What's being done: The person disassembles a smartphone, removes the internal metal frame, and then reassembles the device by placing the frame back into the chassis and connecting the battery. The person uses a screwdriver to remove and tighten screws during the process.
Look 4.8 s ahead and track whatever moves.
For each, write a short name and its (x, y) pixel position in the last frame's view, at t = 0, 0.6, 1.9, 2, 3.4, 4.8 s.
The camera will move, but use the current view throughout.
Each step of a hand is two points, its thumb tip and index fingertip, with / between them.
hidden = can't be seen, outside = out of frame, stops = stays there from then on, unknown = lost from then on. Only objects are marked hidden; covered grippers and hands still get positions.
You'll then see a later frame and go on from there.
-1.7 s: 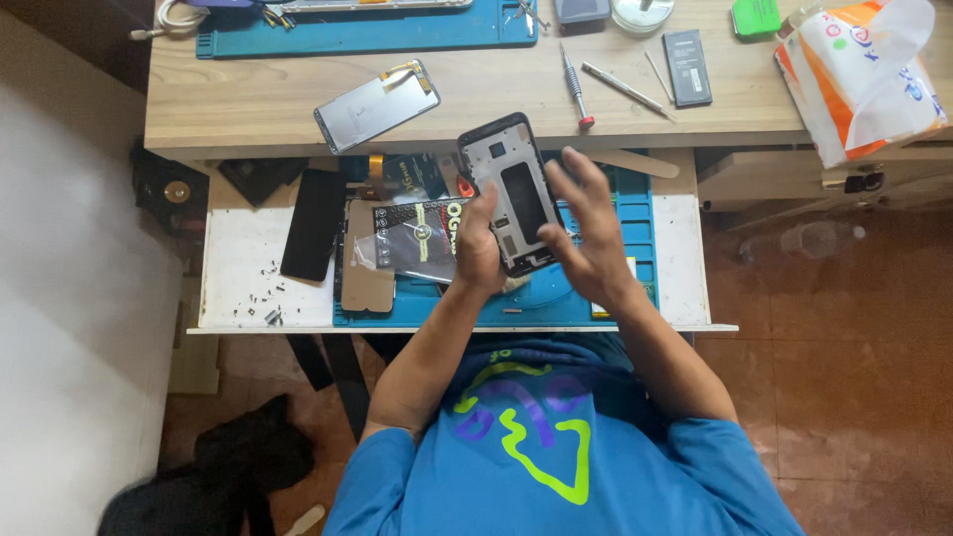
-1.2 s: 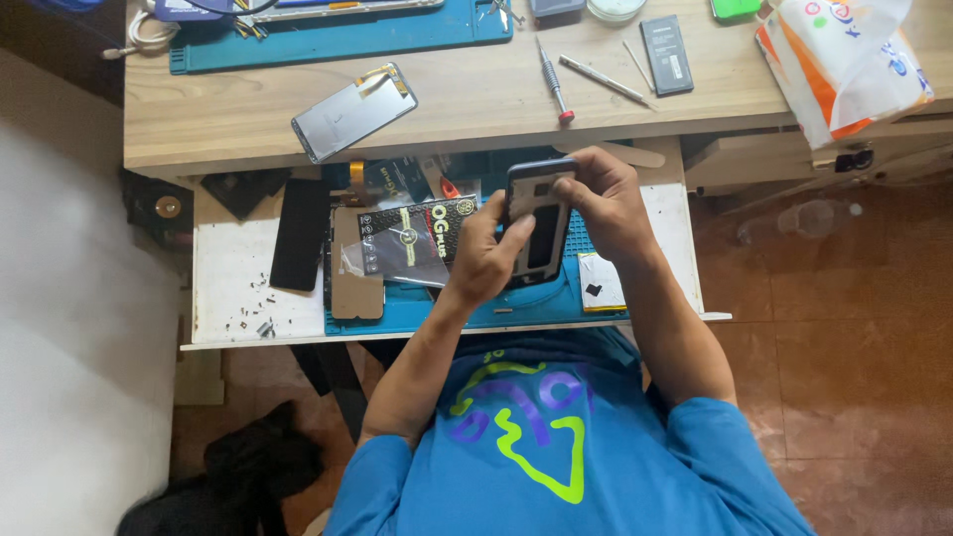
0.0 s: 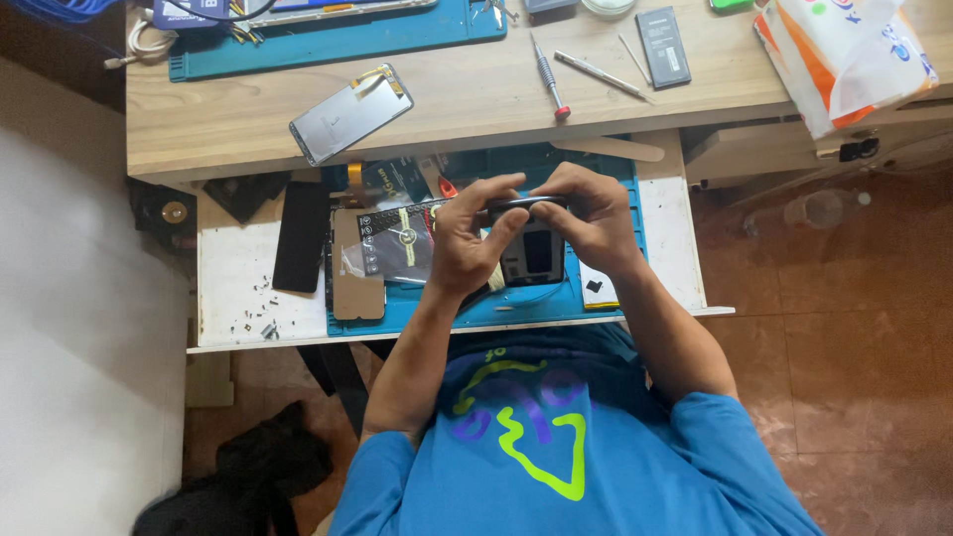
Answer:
smartphone chassis with metal inner frame: (526, 232) (527, 234) (519, 207) (518, 207) (519, 203) (526, 201)
left hand: (524, 210)/(521, 180) (512, 203)/(510, 166) (495, 193)/(502, 190) (484, 189)/(491, 186) (515, 196)/(520, 188) (507, 207)/(534, 179)
right hand: (532, 206)/(529, 195) (524, 208)/(527, 210) (534, 193)/(530, 185) (549, 187)/(544, 180) (553, 197)/(546, 176) (559, 163)/(563, 151)

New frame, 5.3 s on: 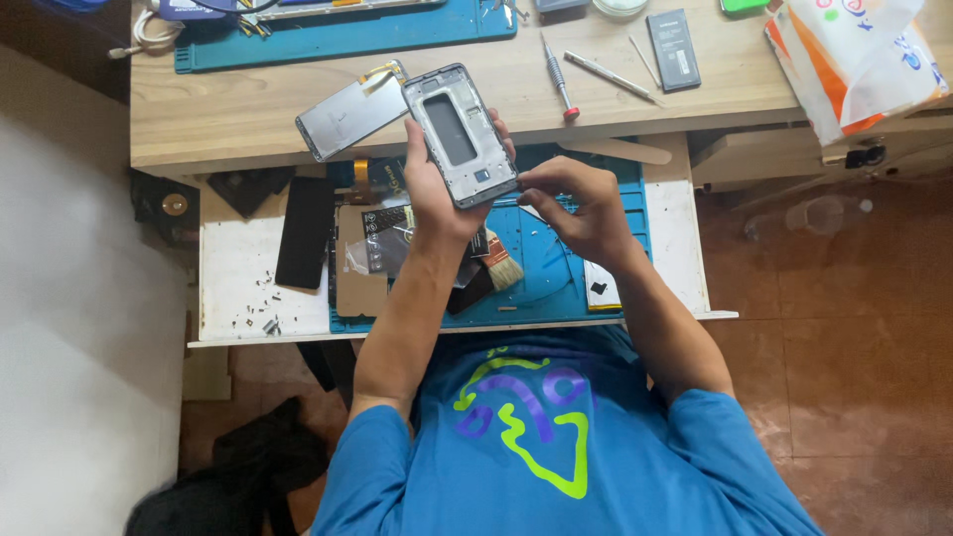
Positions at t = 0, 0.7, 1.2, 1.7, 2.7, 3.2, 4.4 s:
smartphone chassis with metal inner frame: (459, 136) (459, 138) (507, 211) (471, 125) (462, 135) (454, 133) (511, 160)
left hand: (407, 118)/(472, 102) (419, 118)/(482, 113) (508, 175)/(537, 183) (484, 125)/(435, 97) (470, 128)/(424, 115) (475, 131)/(412, 113) (539, 186)/(467, 111)
right hand: (525, 190)/(516, 178) (489, 206)/(484, 206) (537, 188)/(533, 171) (498, 194)/(503, 153) (521, 177)/(506, 159) (527, 179)/(512, 154) (550, 164)/(535, 153)

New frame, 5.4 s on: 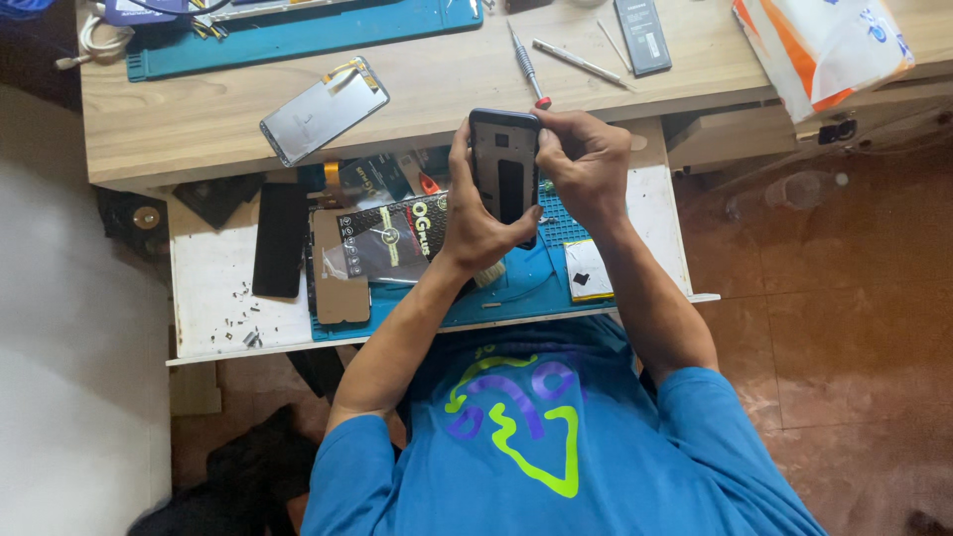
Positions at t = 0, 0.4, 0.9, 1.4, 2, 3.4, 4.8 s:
smartphone chassis with metal inner frame: (505, 174) (508, 168) (514, 175) (510, 167) (506, 172) (443, 120) (499, 246)
left hand: (541, 215)/(463, 118) (533, 211)/(468, 109) (513, 213)/(492, 124) (519, 209)/(486, 114) (465, 155)/(538, 163) (398, 114)/(469, 94) (378, 247)/(469, 205)
right hand: (543, 131)/(529, 111) (554, 135)/(543, 119) (560, 151)/(546, 144) (526, 141)/(524, 121) (538, 110)/(537, 94) (480, 178)/(462, 176) (529, 199)/(503, 180)

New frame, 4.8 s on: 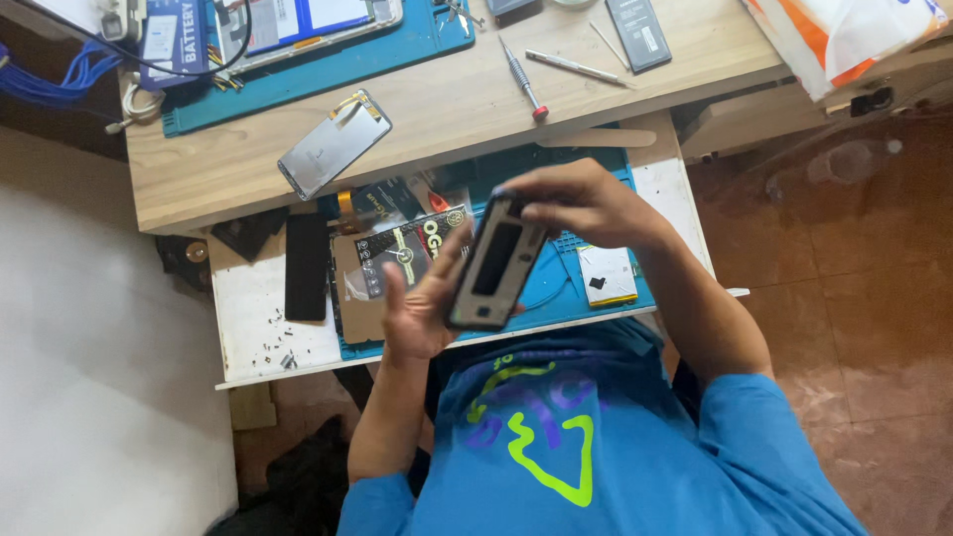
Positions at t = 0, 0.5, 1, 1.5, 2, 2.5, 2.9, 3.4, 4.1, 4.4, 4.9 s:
smartphone chassis with metal inner frame: (497, 259) (489, 270) (473, 276) (474, 282) (473, 287) (469, 280) (476, 279) (481, 281) (468, 293) (492, 322) (490, 317)
left hand: (379, 271)/(468, 220) (506, 327)/(492, 244) (502, 327)/(468, 238) (488, 333)/(444, 219) (482, 340)/(448, 223) (469, 317)/(442, 238) (478, 286)/(466, 253) (462, 291)/(456, 258) (437, 279)/(440, 260) (471, 290)/(480, 276) (476, 310)/(442, 241)
right hand: (522, 210)/(495, 193) (497, 279)/(502, 203) (498, 331)/(483, 270) (504, 328)/(491, 273) (505, 336)/(491, 276) (496, 326)/(492, 274) (479, 309)/(490, 270) (486, 306)/(495, 275) (490, 331)/(488, 286) (496, 283)/(486, 261) (511, 274)/(507, 264)

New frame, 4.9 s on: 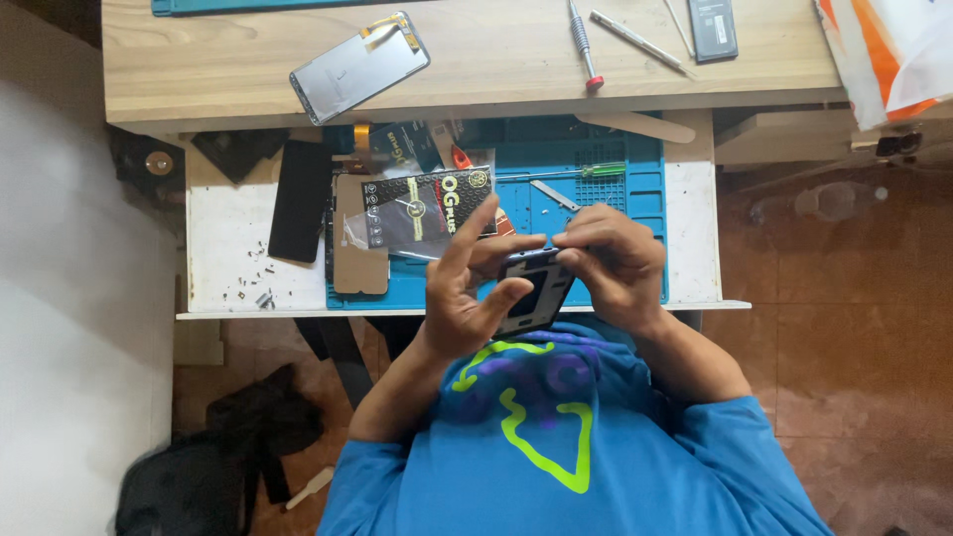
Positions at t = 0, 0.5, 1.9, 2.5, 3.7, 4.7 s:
smartphone chassis with metal inner frame: (533, 292) (541, 277) (550, 195) (546, 161) (558, 169) (545, 189)
left hand: (527, 282)/(499, 201) (521, 281)/(528, 269) (545, 139)/(548, 80) (537, 155)/(538, 94) (525, 166)/(540, 146) (545, 139)/(554, 130)
right hand: (558, 251)/(556, 240) (553, 288)/(572, 237) (547, 151)/(548, 162) (575, 144)/(569, 141) (602, 135)/(594, 129) (572, 140)/(558, 128)

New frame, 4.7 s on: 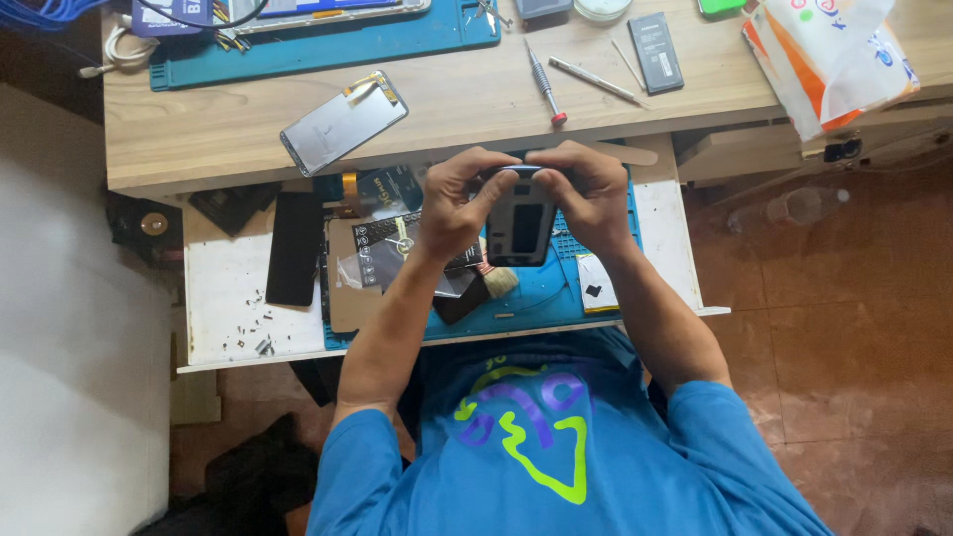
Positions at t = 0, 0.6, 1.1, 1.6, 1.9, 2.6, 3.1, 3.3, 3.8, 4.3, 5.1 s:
smartphone chassis with metal inner frame: (520, 216) (527, 206) (520, 194) (509, 199) (501, 172) (491, 172) (491, 165) (476, 171) (467, 169) (461, 175) (460, 166)
left hand: (514, 171)/(521, 163) (504, 160)/(516, 157) (485, 154)/(497, 142) (493, 162)/(502, 158) (441, 141)/(451, 134) (445, 137)/(445, 119) (469, 141)/(450, 87) (462, 144)/(450, 93) (455, 146)/(443, 96) (415, 119)/(438, 108) (385, 131)/(419, 84)
right hand: (539, 170)/(525, 161) (537, 164)/(519, 152) (542, 173)/(527, 169) (512, 169)/(518, 175) (533, 162)/(530, 157) (523, 177)/(523, 156) (498, 208)/(506, 191) (480, 228)/(490, 208) (478, 226)/(486, 212) (478, 233)/(480, 224) (481, 222)/(478, 214)

